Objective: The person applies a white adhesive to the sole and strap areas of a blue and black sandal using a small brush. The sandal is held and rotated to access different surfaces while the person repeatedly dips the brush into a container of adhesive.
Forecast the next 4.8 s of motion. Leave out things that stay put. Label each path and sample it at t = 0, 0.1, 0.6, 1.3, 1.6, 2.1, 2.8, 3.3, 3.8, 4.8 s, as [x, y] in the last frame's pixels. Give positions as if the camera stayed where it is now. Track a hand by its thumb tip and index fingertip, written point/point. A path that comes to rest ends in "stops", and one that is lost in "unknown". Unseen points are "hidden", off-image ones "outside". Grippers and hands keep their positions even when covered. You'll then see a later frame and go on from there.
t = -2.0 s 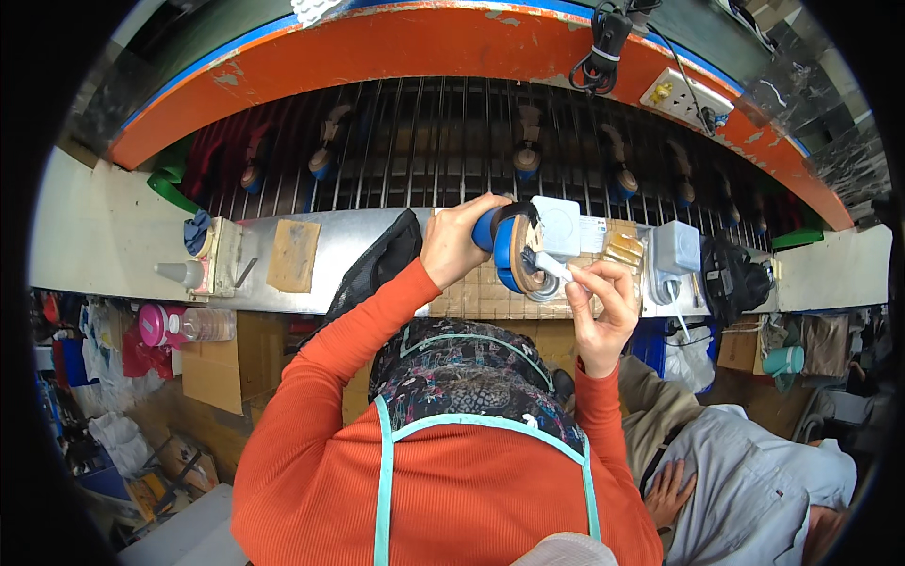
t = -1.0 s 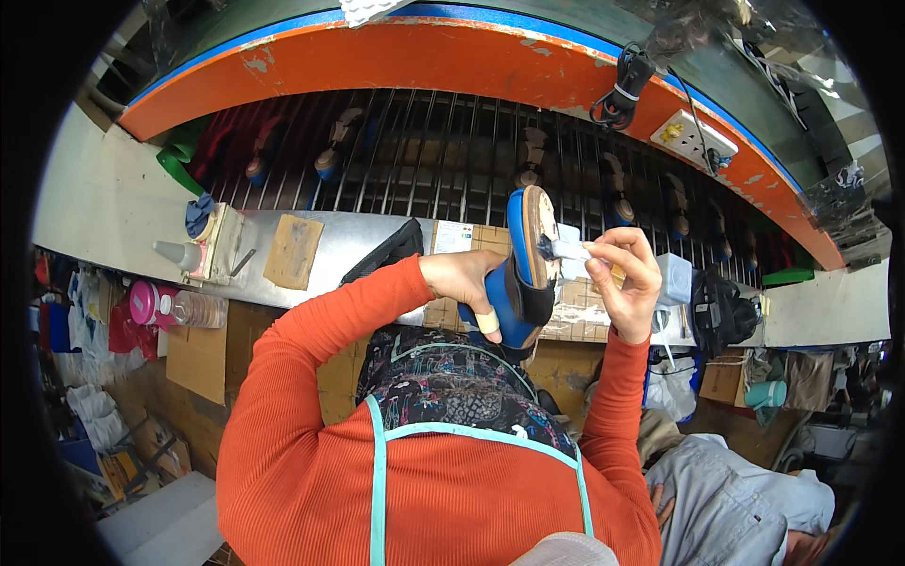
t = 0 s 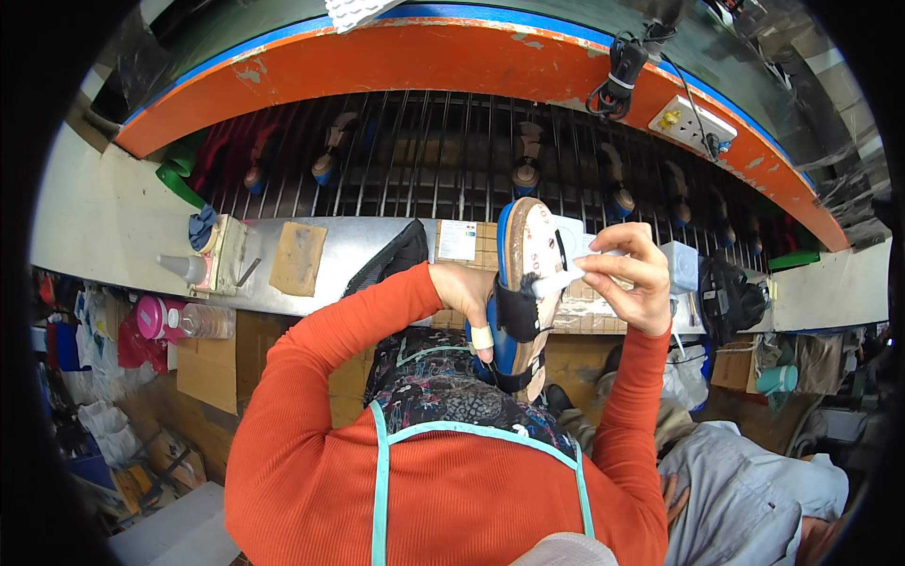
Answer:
blue and black sandal: [523, 294] [523, 299] [456, 282] [383, 269] [424, 261] [509, 272] [509, 266] [506, 265] [504, 264] [501, 251]
small white adhesive brush: [561, 280] [560, 282] [562, 304] [559, 308] [561, 311] [552, 259] [561, 225] [555, 246] [554, 236] [541, 258]
left hand: [483, 364]/[536, 332] [476, 367]/[536, 335] [443, 338]/[486, 271] [363, 218]/[443, 231] [376, 208]/[448, 224] [489, 239]/[516, 247] [500, 257]/[510, 244] [495, 232]/[513, 249] [478, 202]/[522, 219] [484, 199]/[510, 218]
right hand: [583, 272]/[582, 257] [580, 269]/[577, 253] [569, 318]/[569, 307] [566, 314]/[565, 314] [567, 316]/[563, 317] [566, 281]/[571, 260] [576, 248]/[581, 227] [570, 265]/[573, 245] [573, 262]/[572, 245] [554, 277]/[560, 259]

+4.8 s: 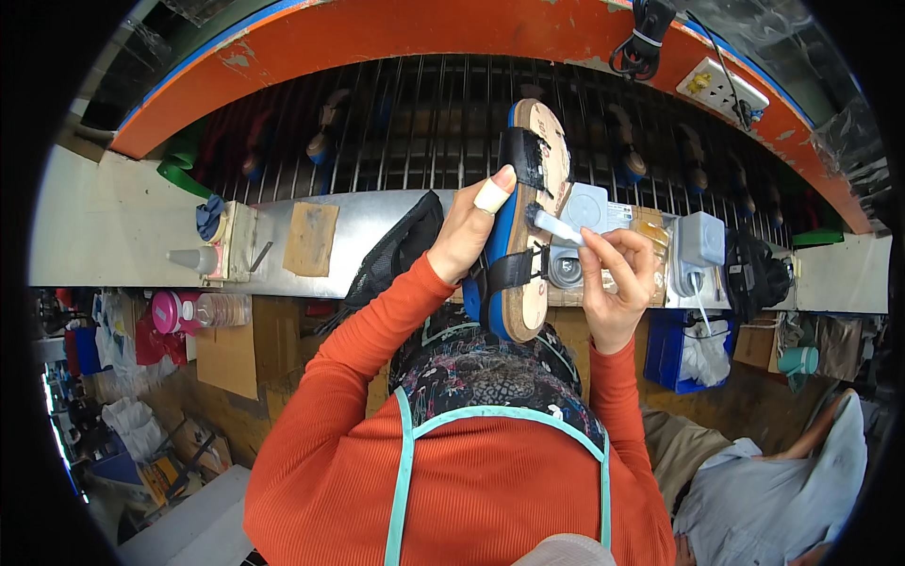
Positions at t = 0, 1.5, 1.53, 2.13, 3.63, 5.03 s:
blue and black sandal: [520, 224] [503, 221] [503, 221] [501, 209] [505, 288] [409, 162]
blue and black sandal: [536, 112] [536, 112] [536, 112] [536, 112] [536, 112] [511, 155]
small white adhesive brush: [564, 231] [563, 284] [562, 283] [555, 264] [516, 265] [522, 151]
left hand: [500, 169]/[530, 188] [491, 166]/[505, 187] [491, 167]/[504, 187] [495, 162]/[502, 172] [526, 238]/[559, 301] [375, 144]/[417, 149]
right hand: [579, 252]/[585, 232] [582, 303]/[582, 286] [581, 302]/[581, 284] [570, 281]/[574, 260] [544, 247]/[529, 237] [497, 151]/[517, 156]

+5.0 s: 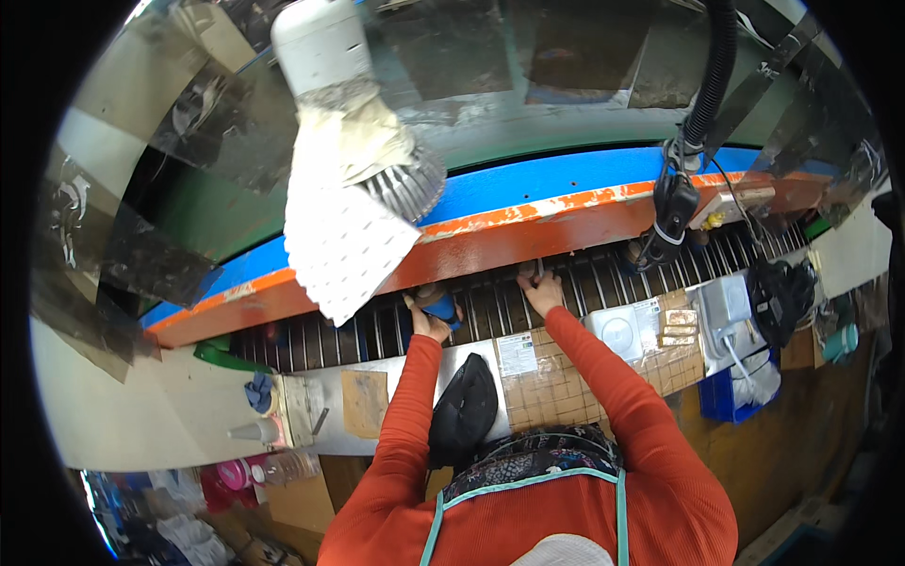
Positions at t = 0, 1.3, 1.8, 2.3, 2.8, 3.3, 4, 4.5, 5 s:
blue and black sandal: [436, 303] [396, 256] stops
blue and black sandal: [530, 273] [552, 446] [376, 483] [449, 466] [602, 324] [612, 328] [610, 327] [550, 369] [448, 416]
small white adhesive brush: [540, 269] [630, 394] [624, 381] [630, 381] [608, 386] [605, 386] [607, 386] [623, 385] [624, 382]
left hand: [400, 295]/[440, 290] [522, 473]/[537, 388] outside/[288, 459] [469, 555]/[362, 443] [587, 313]/[592, 292] [595, 323]/[596, 299] [593, 321]/[596, 301] [524, 404]/[510, 307] [463, 476]/[407, 391]
right hand: [517, 278]/[536, 273] [635, 402]/[638, 402] [630, 388]/[633, 386] [637, 388]/[638, 383] [611, 391]/[615, 389] [605, 388]/[602, 396] [605, 394]/[606, 399] [632, 393]/[632, 393] [630, 389]/[632, 388]

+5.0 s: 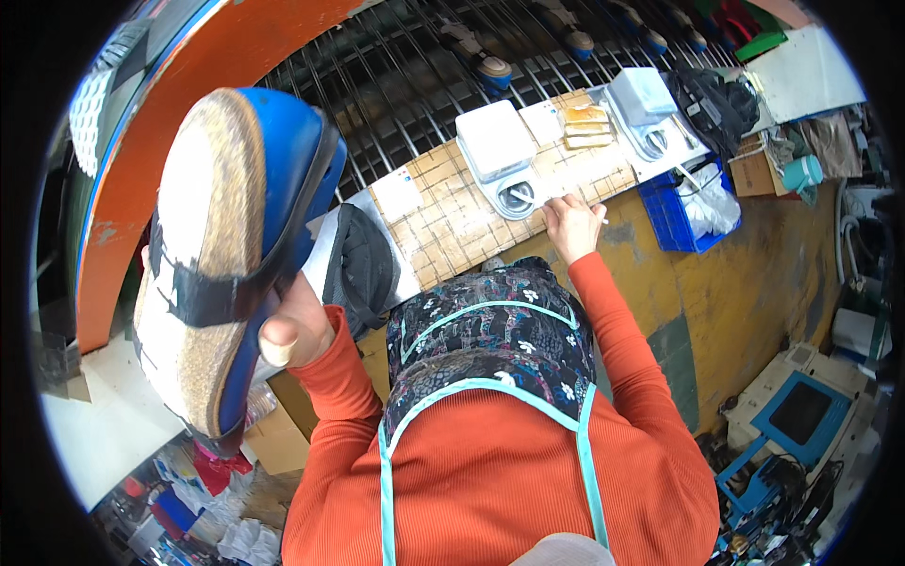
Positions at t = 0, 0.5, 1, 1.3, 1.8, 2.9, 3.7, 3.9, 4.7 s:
blue and black sandal: [226, 255] [403, 232] [415, 196] [412, 205] [388, 205] [366, 187] [351, 201] [341, 201] [345, 188]
small white adhesive brush: [537, 202] [539, 207] [474, 198] [439, 146] [397, 101] [412, 150] [370, 151] [373, 148] [414, 207]
left hand: [263, 328]/[202, 249] [392, 227]/[353, 175] [420, 197]/[346, 175] [419, 204]/[381, 219] [391, 202]/[368, 218] [374, 180]/[311, 186] [365, 195]/[329, 220] [368, 203]/[310, 214] [373, 162]/[297, 187]
right hand: [547, 208]/[550, 208] [551, 214]/[550, 213] [501, 221]/[490, 193] [472, 173]/[459, 146] [444, 112]/[428, 80] [454, 162]/[434, 141] [424, 167]/[400, 139] [427, 155]/[405, 130] [449, 208]/[428, 186]

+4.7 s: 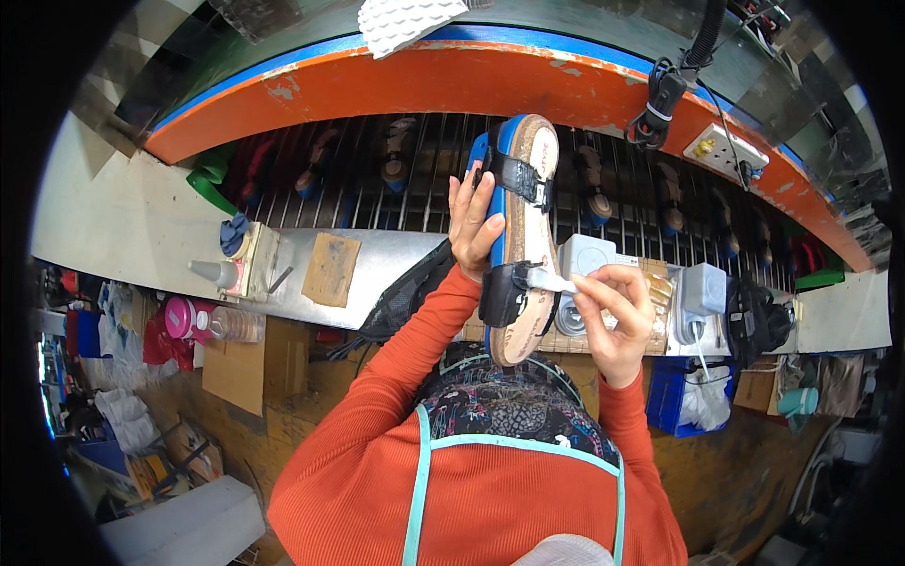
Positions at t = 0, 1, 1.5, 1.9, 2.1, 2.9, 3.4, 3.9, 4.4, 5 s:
blue and black sandal: [516, 238] [515, 244] [510, 240] [511, 235] [512, 229] [522, 224] [526, 227] [526, 233] [528, 252] [540, 276]
small white adhesive brush: [554, 283] [563, 265] [558, 286] [566, 264] [567, 271] [574, 278] [567, 263] [560, 232] [568, 216] [583, 208]
left hand: [537, 234]/[496, 214] [521, 223]/[500, 190] [503, 222]/[502, 187] [505, 217]/[504, 182] [505, 212]/[507, 177] [510, 207]/[510, 160] [517, 229]/[510, 167] [514, 301]/[526, 239] [501, 337]/[540, 282] [486, 345]/[549, 304]
right hand: [572, 298]/[575, 277] [581, 292]/[583, 275] [574, 309]/[575, 290] [582, 289]/[588, 269] [584, 295]/[590, 274] [584, 294]/[585, 275] [578, 281]/[580, 262] [578, 246]/[575, 228] [587, 228]/[588, 208] [606, 220]/[605, 201]

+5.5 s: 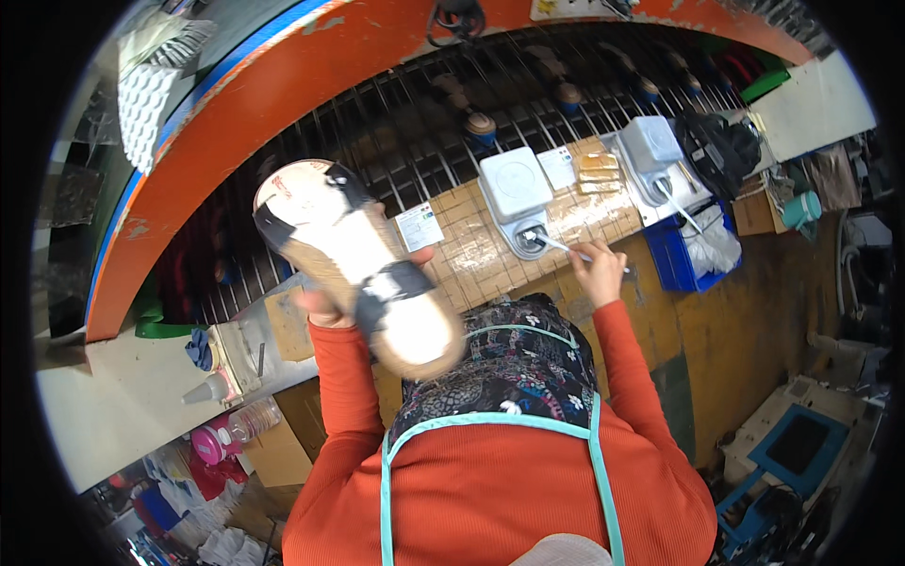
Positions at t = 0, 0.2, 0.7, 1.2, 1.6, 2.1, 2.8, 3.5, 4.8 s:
blue and black sandal: [356, 266] [327, 292] [364, 273] [448, 245] [430, 248] [406, 244] [406, 252] [414, 258] [385, 243]
small white adhesive brush: [560, 246] [551, 241] [553, 253] [513, 207] [456, 176] [419, 150] [436, 193] [443, 192] [441, 240]
left hand: [290, 306]/[365, 204] [244, 281]/[352, 230] [301, 251]/[383, 223] [416, 226]/[442, 203] [420, 245]/[423, 214] [395, 246]/[398, 217] [368, 222]/[403, 202] [374, 221]/[406, 204] [360, 194]/[374, 206]
right hand: [572, 251]/[573, 251] [561, 246]/[562, 244] [563, 254]/[559, 264] [540, 221]/[537, 201] [488, 194]/[480, 173] [462, 155]/[447, 136] [476, 182]/[457, 165] [481, 203]/[469, 186] [479, 237]/[462, 225]

